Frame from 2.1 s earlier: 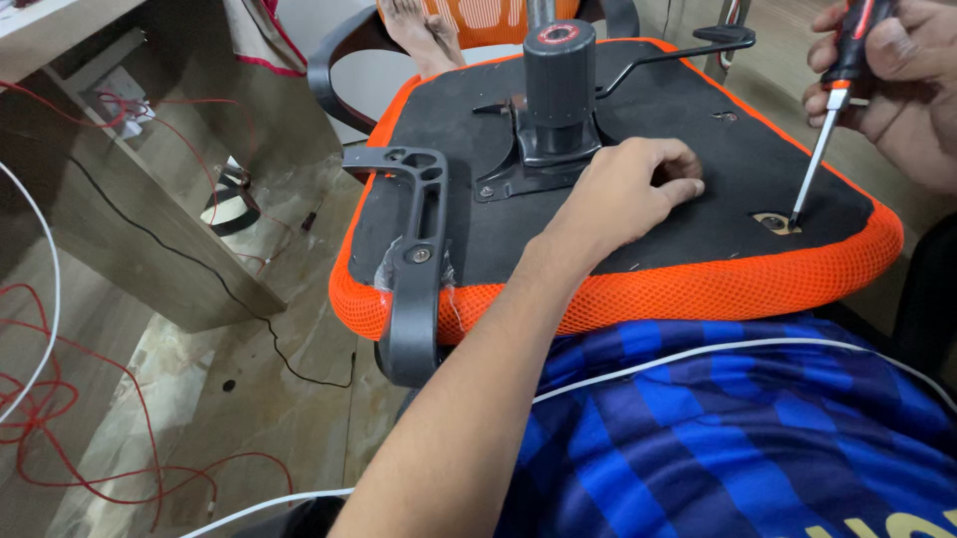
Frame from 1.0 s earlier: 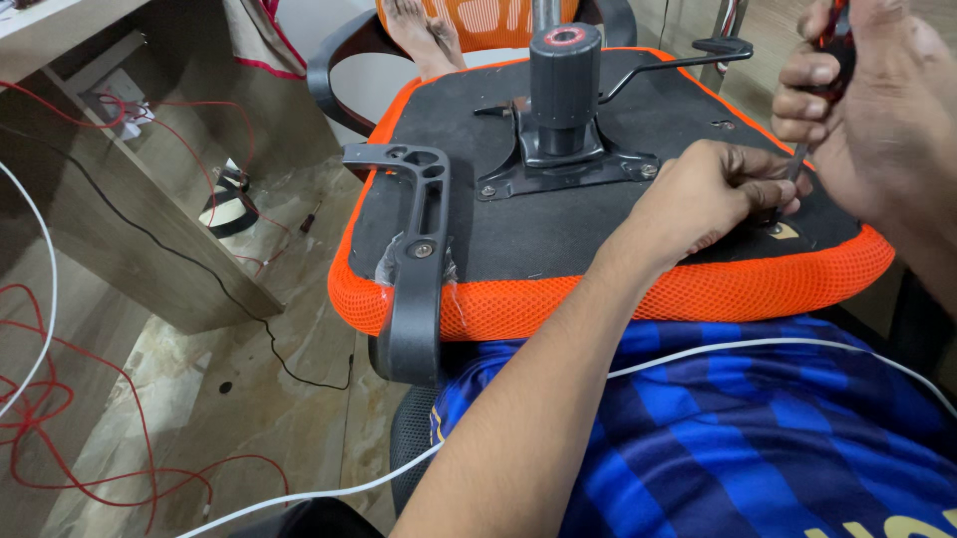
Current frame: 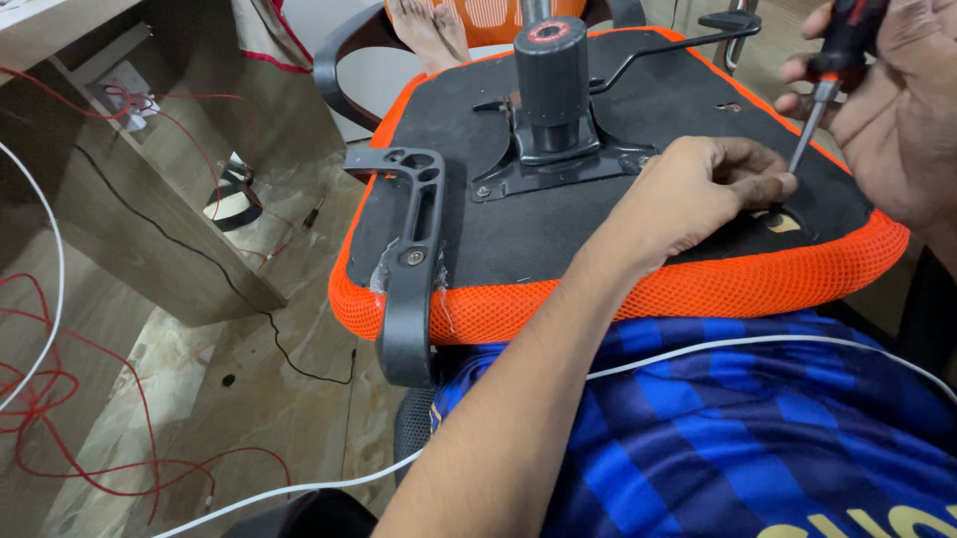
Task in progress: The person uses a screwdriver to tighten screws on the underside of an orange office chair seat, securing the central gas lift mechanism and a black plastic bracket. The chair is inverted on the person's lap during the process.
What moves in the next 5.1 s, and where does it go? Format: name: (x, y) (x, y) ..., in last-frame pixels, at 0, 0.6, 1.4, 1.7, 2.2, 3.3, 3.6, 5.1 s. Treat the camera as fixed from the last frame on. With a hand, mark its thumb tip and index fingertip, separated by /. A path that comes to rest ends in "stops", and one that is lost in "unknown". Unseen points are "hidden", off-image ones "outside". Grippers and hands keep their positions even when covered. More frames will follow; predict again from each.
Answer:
left hand: (798, 185)/(787, 174) (803, 189)/(801, 162) (801, 198)/(781, 179) (800, 200)/(790, 182) (800, 198)/(794, 175) (798, 201)/(781, 195) (798, 200)/(775, 184) (800, 195)/(780, 180)
right hand: (920, 7)/(854, 34) (873, 24)/outside (845, 26)/(838, 18) (868, 33)/(833, 8) (861, 28)/(826, 14) (837, 38)/outside (822, 42)/(819, 30) (830, 46)/(828, 22)

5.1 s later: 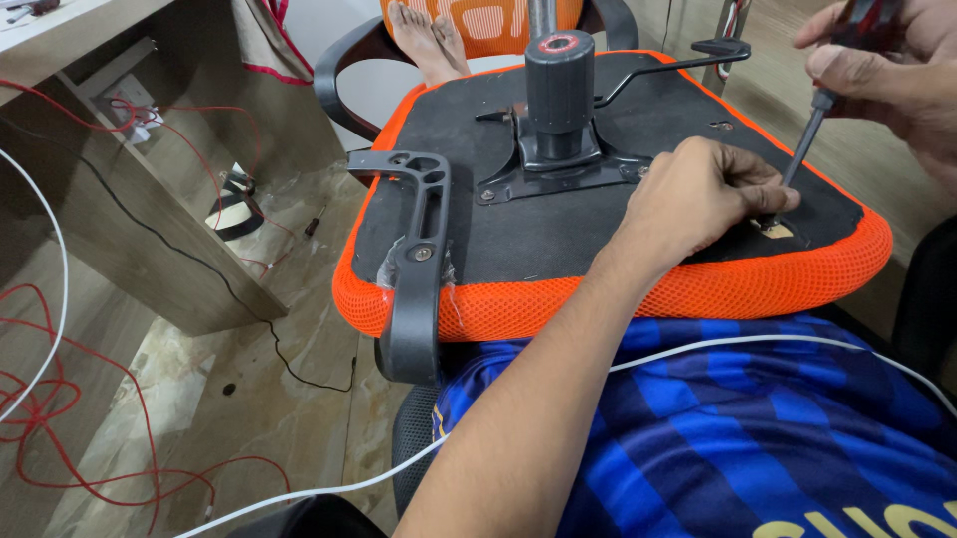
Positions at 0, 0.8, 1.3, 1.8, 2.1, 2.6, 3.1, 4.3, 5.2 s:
red and black screwdriver: (827, 93) (922, 75) (835, 108) (718, 172) (637, 174) (663, 176) (673, 182) (664, 201) (659, 197)
left hand: (787, 204)/(769, 190) (776, 235)/(787, 229) (777, 141)/(759, 150) (723, 186)/(702, 157) (649, 183)/(631, 174) (671, 185)/(659, 168) (676, 190)/(671, 162) (725, 215)/(705, 182) (745, 227)/(731, 199)
right hand: (813, 65)/(811, 43) (833, 54)/(808, 21) (791, 140)/(769, 98) (726, 201)/(707, 162) (764, 236)/(784, 220) (768, 233)/(776, 223) (755, 243)/(726, 214) (767, 233)/(766, 225) (764, 240)/(754, 227)

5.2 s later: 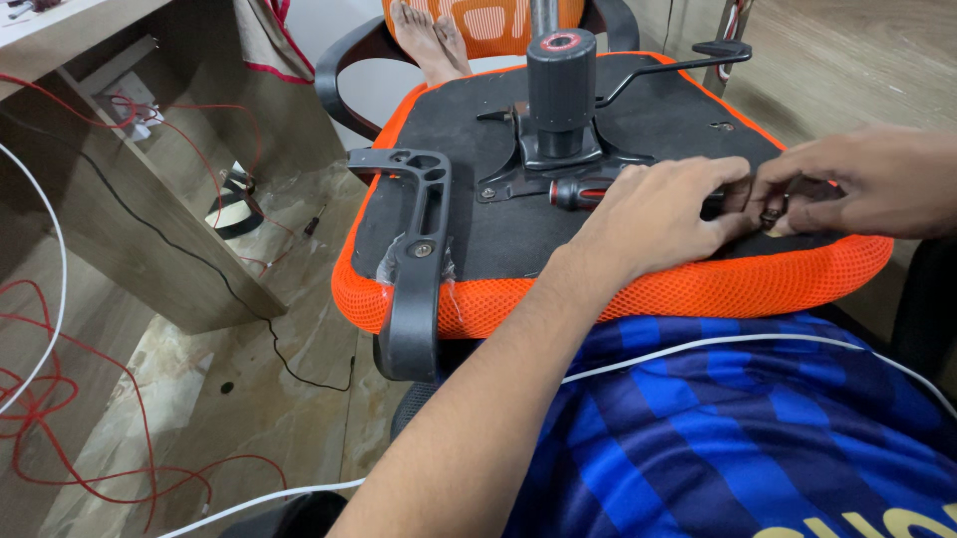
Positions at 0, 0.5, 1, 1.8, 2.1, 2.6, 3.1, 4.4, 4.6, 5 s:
left hand: (746, 223)/(732, 196) (743, 224)/(729, 190) (743, 224)/(727, 199) (741, 227)/(728, 217) (741, 228)/(741, 184) (746, 223)/(742, 194) (745, 226)/(727, 204) (683, 209)/(713, 199) (684, 210)/(710, 203) (732, 223)/(727, 212)
right hand: (765, 237)/(755, 225) (758, 231)/(751, 205) (764, 232)/(771, 209) (772, 232)/(761, 211) (766, 227)/(769, 219) (766, 229)/(768, 213) (759, 235)/(746, 206) (763, 245)/(735, 210) (760, 233)/(783, 213) (765, 233)/(775, 219)

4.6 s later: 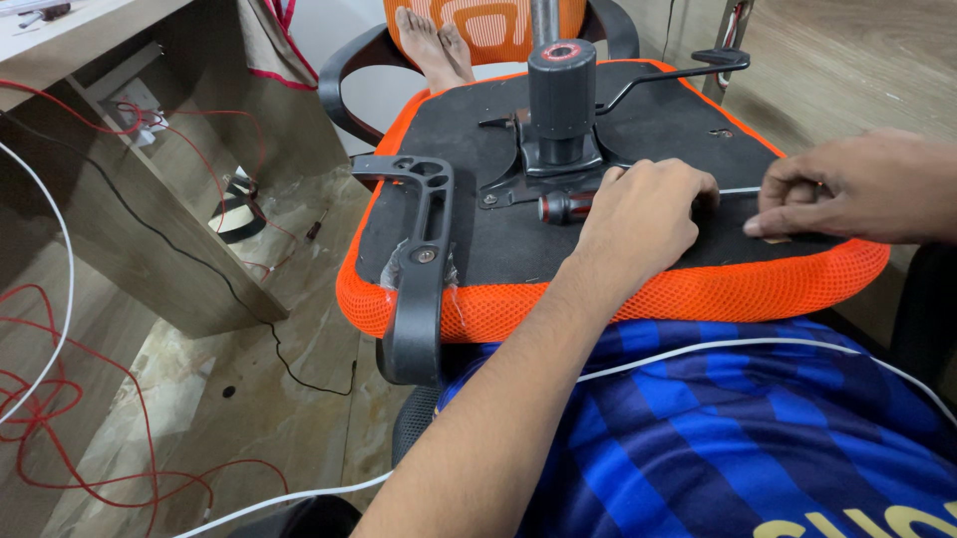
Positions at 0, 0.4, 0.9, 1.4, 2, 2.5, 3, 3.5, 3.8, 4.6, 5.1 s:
left hand: (682, 216)/(707, 209) (728, 228)/(724, 218) (698, 223)/(711, 217) (698, 217)/(707, 214) (694, 212)/(705, 211) (694, 209)/(705, 211) (691, 209)/(701, 212) (733, 230)/(735, 187) (735, 231)/(728, 210) (701, 219)/(711, 207) (693, 216)/(718, 207)
right hand: (757, 238)/(779, 219) (761, 239)/(771, 224) (783, 222)/(760, 222) (774, 228)/(765, 220) (772, 229)/(762, 218) (764, 239)/(788, 217) (762, 232)/(777, 207) (768, 234)/(790, 212) (790, 224)/(763, 224) (766, 245)/(765, 218) (775, 235)/(752, 217)

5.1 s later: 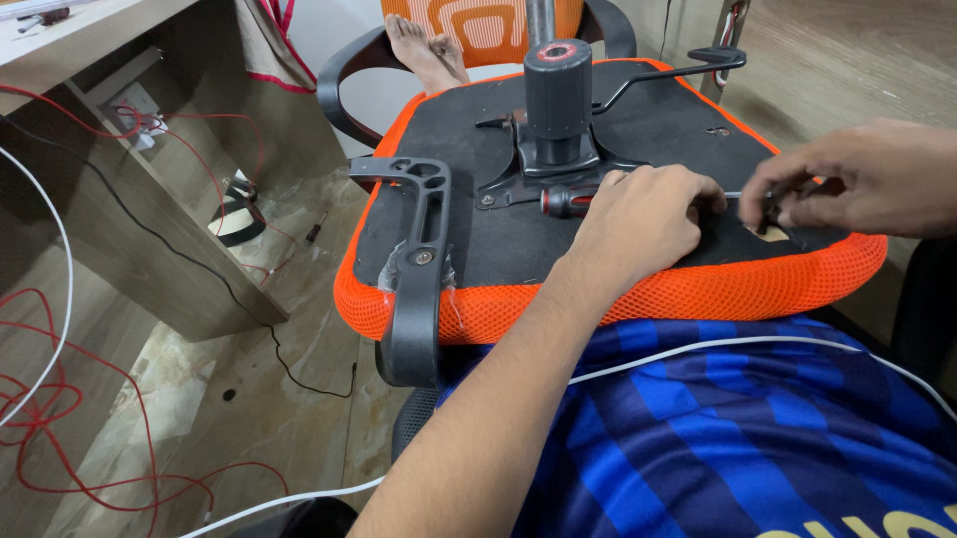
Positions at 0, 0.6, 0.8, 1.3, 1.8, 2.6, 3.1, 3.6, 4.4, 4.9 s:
left hand: (689, 216)/(713, 207) (760, 234)/(736, 203) (756, 242)/(724, 220) (758, 239)/(725, 211) (750, 234)/(726, 211) (752, 238)/(724, 218) (746, 235)/(723, 216) (723, 224)/(728, 210) stops
right hand: (771, 235)/(749, 216) (753, 232)/(757, 191) (771, 221)/(783, 213) (766, 224)/(778, 213) (762, 233)/(792, 208) (770, 223)/(765, 210) (762, 222)/(754, 211) (773, 223)/(783, 215) (761, 219)/(759, 212) (765, 219)/(752, 204)

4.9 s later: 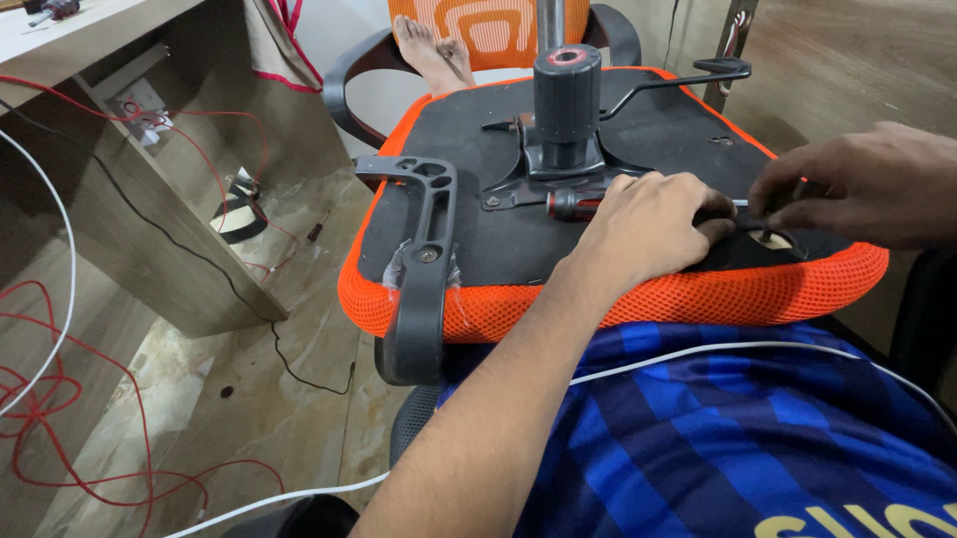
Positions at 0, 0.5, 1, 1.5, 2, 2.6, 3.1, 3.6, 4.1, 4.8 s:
red and black screwdriver: (659, 203) (660, 203) (659, 203) (657, 204) (659, 208) (630, 163) (625, 198) (656, 183) (791, 29) (749, 49)
small black screw: (767, 230) (769, 227) (766, 230) (765, 231) (766, 160) hidden hidden hidden (780, 138) (722, 138)
left hand: (730, 231)/(731, 216) (730, 230)/(729, 219) (730, 230)/(732, 216) (726, 230)/(728, 218) (691, 226)/(722, 209) (710, 158)/(705, 138) (669, 211)/(672, 199) (691, 186)/(693, 173) (650, 194)/(649, 193) (654, 201)/(643, 196)
right hand: (768, 226)/(754, 211) (775, 223)/(756, 221) (777, 224)/(762, 216) (768, 225)/(785, 216) (800, 141)/(782, 145) (737, 149)/(733, 146) (738, 169)/(764, 161) (761, 178)/(731, 165) (795, 106)/(768, 74) (727, 105)/(723, 92)

